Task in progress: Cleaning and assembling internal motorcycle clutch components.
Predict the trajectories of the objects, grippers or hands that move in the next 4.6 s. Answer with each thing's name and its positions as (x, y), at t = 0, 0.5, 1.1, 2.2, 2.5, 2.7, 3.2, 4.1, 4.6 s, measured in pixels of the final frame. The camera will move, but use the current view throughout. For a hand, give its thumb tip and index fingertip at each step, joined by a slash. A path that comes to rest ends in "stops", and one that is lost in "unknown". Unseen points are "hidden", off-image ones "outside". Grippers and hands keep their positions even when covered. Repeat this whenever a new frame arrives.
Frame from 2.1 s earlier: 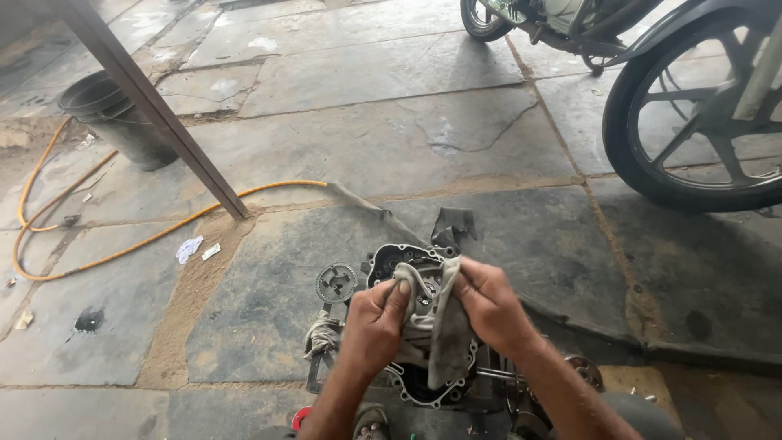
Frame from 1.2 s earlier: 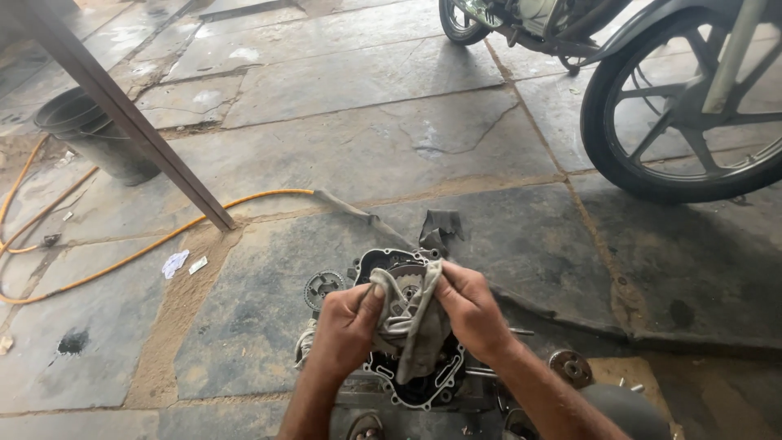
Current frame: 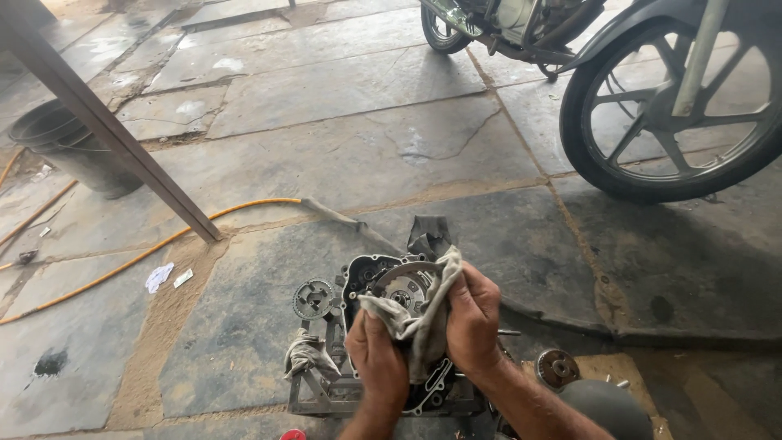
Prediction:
toothed steel clutch plate: (411, 302) (397, 344) (391, 318) (411, 298) (400, 310) (400, 313) (439, 278) (421, 301) (357, 265)
grey cleaning rag: (422, 318) (405, 334) (400, 334) (423, 316) (409, 325) (407, 317) (451, 294) (446, 312) (422, 334)
left hand: (369, 309)/(394, 320) (383, 297)/(383, 323) (373, 297)/(379, 326) (378, 315)/(403, 323) (375, 297)/(379, 326) (377, 289)/(391, 313) (426, 316)/(438, 319) (393, 304)/(402, 304) (326, 285)/(334, 284)
right hand: (456, 271)/(435, 287) (411, 289)/(398, 302) (411, 283)/(395, 297) (457, 266)/(435, 279) (429, 277)/(416, 295) (433, 272)/(423, 291) (481, 258)/(462, 262) (461, 259)/(443, 280) (434, 286)/(422, 295)

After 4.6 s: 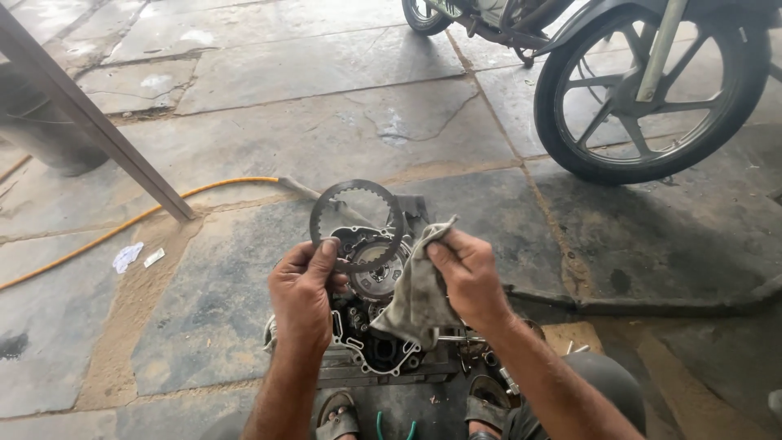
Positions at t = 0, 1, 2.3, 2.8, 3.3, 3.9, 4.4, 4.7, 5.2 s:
toothed steel clutch plate: (357, 226) (392, 226) (402, 240) (396, 250) (401, 253) (402, 250) (365, 263) (337, 261) (359, 268)
grey cleaning rag: (418, 291) (434, 291) (436, 293) (432, 295) (434, 288) (432, 298) (397, 305) (417, 344) (426, 298)
left hand: (328, 244)/(334, 244) (356, 249)/(361, 245) (367, 262)/(370, 241) (351, 249)/(366, 261) (373, 255)/(372, 245) (363, 252)/(367, 232) (328, 270)/(360, 213) (272, 258)/(349, 210) (300, 271)/(367, 216)
right hand: (429, 246)/(418, 255) (433, 243)/(424, 246) (441, 246)/(433, 247) (437, 250)/(428, 252) (438, 254)/(430, 254) (438, 256)/(437, 263) (381, 312)/(388, 306) (406, 297)/(414, 298) (436, 262)/(423, 252)

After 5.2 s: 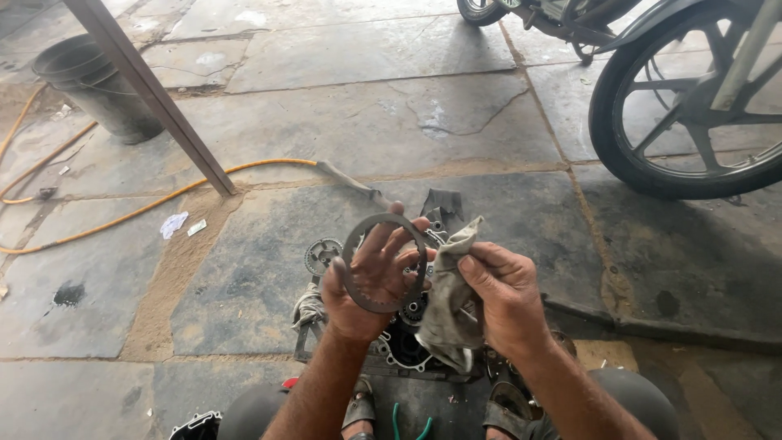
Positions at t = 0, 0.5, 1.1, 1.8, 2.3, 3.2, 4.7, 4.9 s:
toothed steel clutch plate: (385, 263) (428, 275) (433, 282) (376, 261) (378, 250) (408, 261) (410, 288) (406, 284)
grey cleaning rag: (452, 299) (422, 285) (432, 291) (412, 284) (441, 276) (428, 269) (432, 273) (435, 275)
left hand: (325, 261)/(397, 209) (416, 312)/(444, 237) (417, 320)/(451, 244) (327, 260)/(380, 216) (400, 286)/(360, 204) (431, 291)/(392, 220) (398, 259)/(403, 244) (382, 256)/(380, 237)
right hand: (465, 263)/(452, 252) (423, 296)/(413, 283) (422, 296)/(420, 282) (408, 297)/(405, 287) (445, 263)/(435, 252) (431, 265)/(434, 259) stops

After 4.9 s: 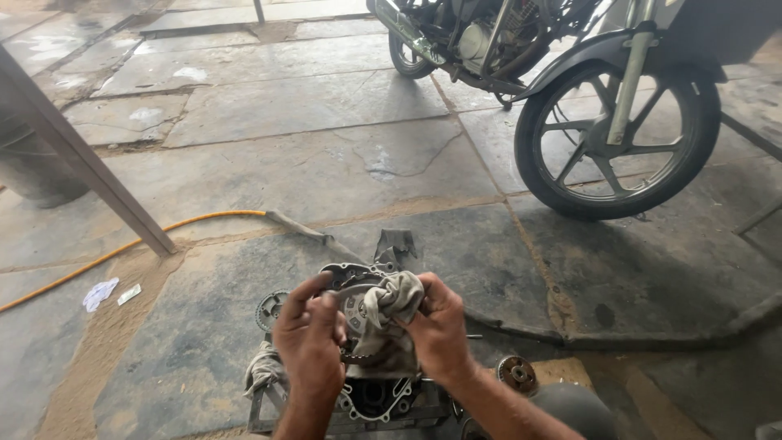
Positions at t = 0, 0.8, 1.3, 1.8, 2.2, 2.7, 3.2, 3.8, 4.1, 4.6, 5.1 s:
toothed steel clutch plate: (364, 323) (363, 326) (441, 246) (400, 305) (391, 326) (416, 302) (395, 342) (370, 303) (382, 350) (379, 326) (389, 328)
grey cleaning rag: (391, 310) (389, 309) (456, 278) (397, 290) (403, 302) (434, 284) (401, 312) (393, 298) (384, 320) (386, 319) (405, 308)
left hand: (339, 297)/(335, 278) (335, 302)/(336, 276) (434, 350)/(437, 359) (324, 280)/(363, 282) (385, 316)/(381, 295) (385, 307)/(400, 300) (388, 309)/(394, 320) (334, 287)/(352, 311) (376, 313)/(367, 331) (348, 296)/(342, 336) (368, 298)/(373, 328)
right hand: (388, 305)/(389, 296) (387, 309)/(391, 294) (484, 246)/(489, 235) (406, 282)/(408, 271) (412, 293)/(407, 289) (436, 270)/(443, 264) (399, 312)/(393, 308) (409, 288)/(402, 285) (384, 321)/(375, 317) (400, 297)/(391, 300) (409, 290)/(400, 285)

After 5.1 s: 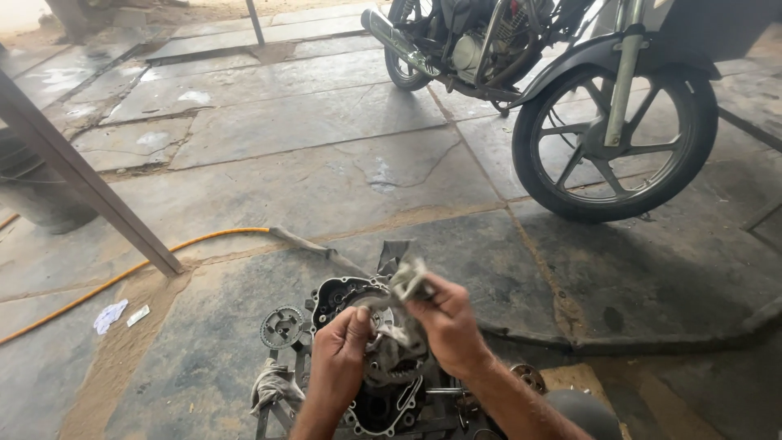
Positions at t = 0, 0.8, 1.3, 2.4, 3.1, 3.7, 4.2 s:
toothed steel clutch plate: (385, 339) (398, 316) (393, 321) (396, 330) (191, 267) (193, 266) (179, 271)
grey cleaning rag: (400, 318) (419, 306) (410, 311) (427, 295) (507, 263) (339, 373) (338, 366)
left hand: (363, 309)/(369, 339) (367, 313)/(382, 334) (359, 310)/(373, 337) (370, 309)/(391, 315) (138, 292)/(164, 280) (143, 287)/(170, 280) (132, 293)/(161, 283)
right hand: (403, 299)/(394, 295) (424, 280)/(416, 273) (412, 290)/(403, 289) (431, 283)/(416, 279) (565, 229)/(526, 226) (362, 408)/(358, 396) (345, 406)/(352, 402)

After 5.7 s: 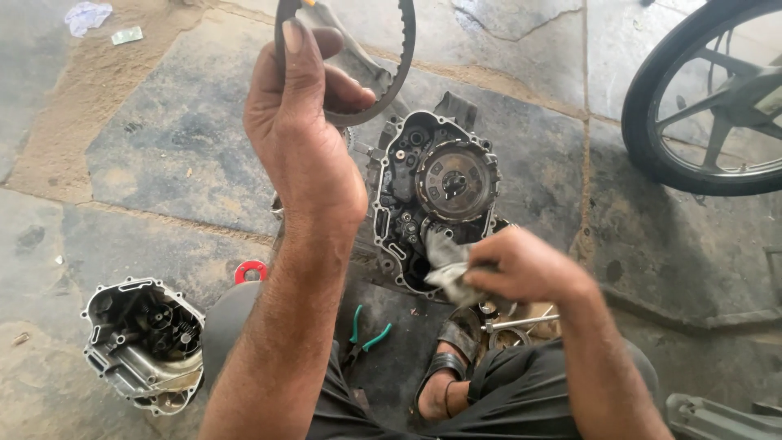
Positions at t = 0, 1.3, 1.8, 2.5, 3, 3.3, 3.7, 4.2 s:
toothed steel clutch plate: (346, 49) (356, 51) (352, 51) (326, 50) (333, 51) (336, 51) (324, 45) (326, 45)
grey cleaning rag: (452, 266) (435, 200) (438, 202) (474, 207) (467, 192) (477, 201) (533, 143) (451, 184)
left hand: (291, 41)/(337, 46) (303, 46)/(345, 54) (294, 52)/(341, 60) (269, 37)/(319, 51) (279, 48)/(325, 49) (283, 46)/(329, 50) (274, 46)/(320, 47) (269, 30)/(323, 46)
right hand: (469, 280)/(459, 276) (450, 194)/(449, 170) (460, 215)/(470, 209) (499, 219)/(499, 219) (490, 202)/(480, 180) (498, 214)/(498, 205) (570, 159)/(553, 158) (480, 191)/(463, 182)

